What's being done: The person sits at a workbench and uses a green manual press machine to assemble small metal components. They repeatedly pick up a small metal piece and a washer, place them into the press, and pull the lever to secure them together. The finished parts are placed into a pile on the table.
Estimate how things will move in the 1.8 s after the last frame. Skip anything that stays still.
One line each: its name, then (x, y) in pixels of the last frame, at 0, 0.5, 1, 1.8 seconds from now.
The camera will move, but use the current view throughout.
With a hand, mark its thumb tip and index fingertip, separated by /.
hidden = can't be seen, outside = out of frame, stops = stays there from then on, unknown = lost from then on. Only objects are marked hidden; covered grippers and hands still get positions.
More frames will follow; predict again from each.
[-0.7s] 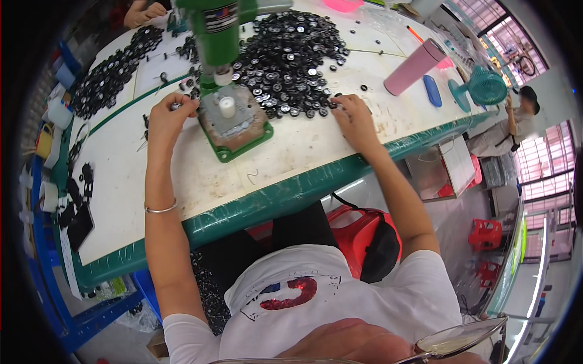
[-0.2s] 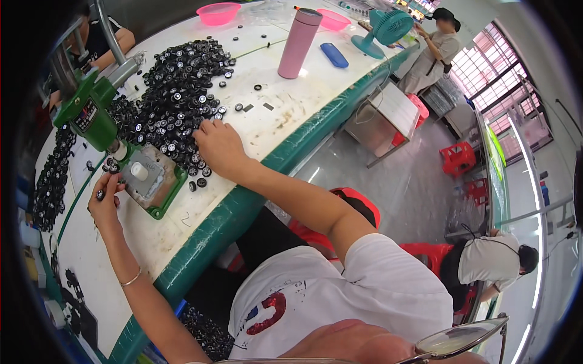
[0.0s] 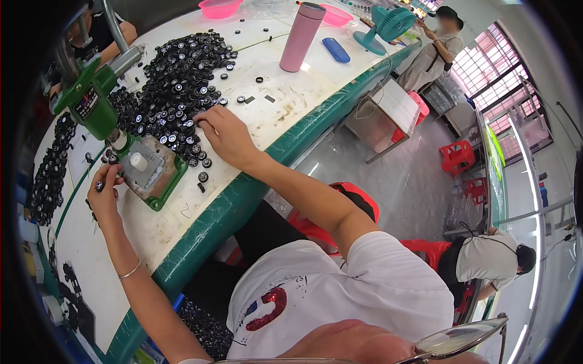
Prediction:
black toy wheel with metal axle: (99, 186) (102, 185) (110, 176) (121, 163)
left hand: (112, 167)/(111, 164) (116, 164)/(110, 164) (125, 158)/(123, 155) (137, 145)/(135, 141)
right hand: (202, 127)/(198, 122) (180, 178)/(173, 178) (138, 150)/(138, 149) (188, 156)/(191, 161)

